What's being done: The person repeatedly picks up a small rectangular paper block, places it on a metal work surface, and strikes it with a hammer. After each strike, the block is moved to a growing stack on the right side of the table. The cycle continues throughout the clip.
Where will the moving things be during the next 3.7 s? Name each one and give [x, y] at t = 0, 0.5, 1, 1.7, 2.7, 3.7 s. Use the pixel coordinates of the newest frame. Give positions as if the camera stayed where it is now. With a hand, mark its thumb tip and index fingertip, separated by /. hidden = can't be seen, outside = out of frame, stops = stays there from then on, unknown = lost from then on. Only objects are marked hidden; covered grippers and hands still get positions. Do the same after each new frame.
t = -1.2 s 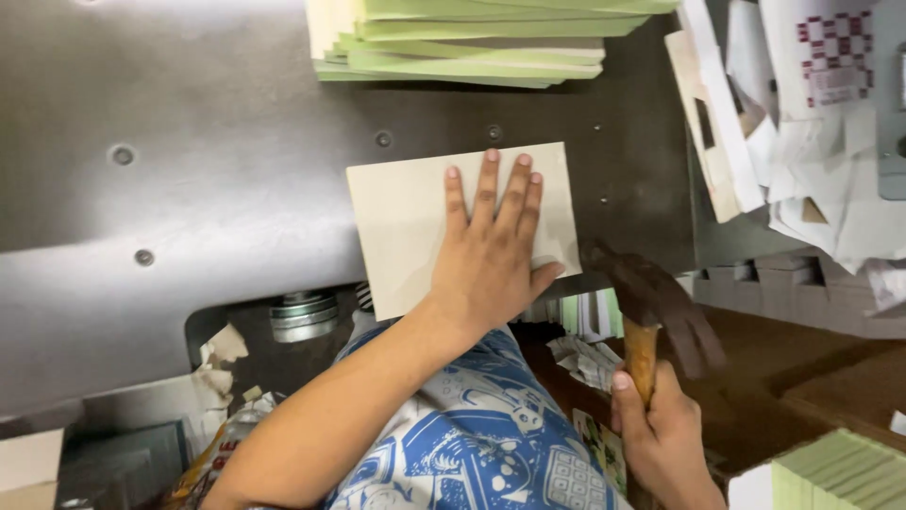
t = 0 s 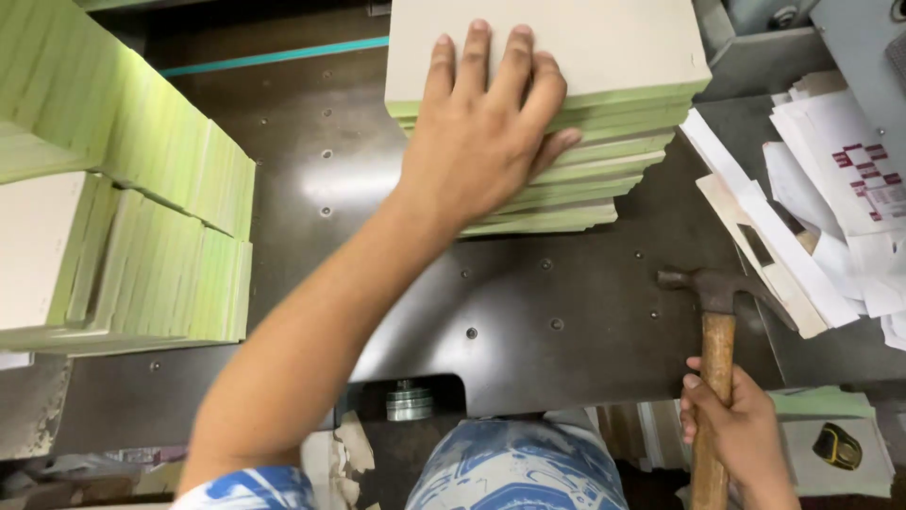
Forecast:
claw hammer with wooden handle: [718, 354] [709, 347] [702, 341] [698, 360] [689, 378] [693, 394]
cream paper block with green edges: [545, 31] [471, 14] stops
cream paper block with green edges: [35, 252] outside [104, 321] [503, 305] stops
left hand: [563, 140]/[537, 64] [59, 303]/outside [267, 329]/[261, 336] [576, 357]/[568, 296] [564, 329]/[557, 283] [559, 317]/[551, 274]

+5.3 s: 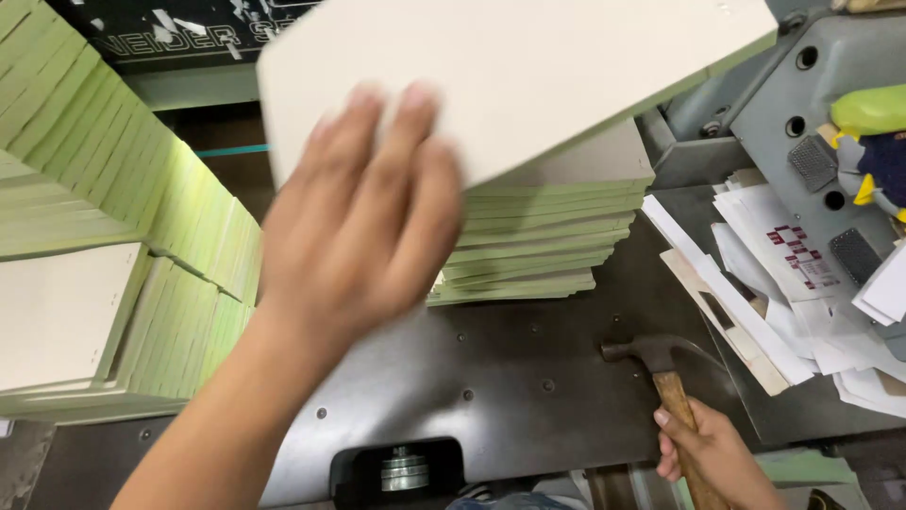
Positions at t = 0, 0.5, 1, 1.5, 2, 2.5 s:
claw hammer with wooden handle: [677, 407] [663, 398] [650, 389] [637, 381] [624, 377] [619, 385]
cream paper block with green edges: [495, 78] [496, 126] [496, 126] hidden hidden hidden
cream paper block with green edges: [59, 319] [59, 319] [48, 303] [473, 350] stops
left hand: [427, 178]/[425, 155] [285, 265]/[251, 227] [131, 319]/[119, 313] [553, 389]/[538, 378] [535, 364]/[519, 320] [532, 364]/[518, 323]

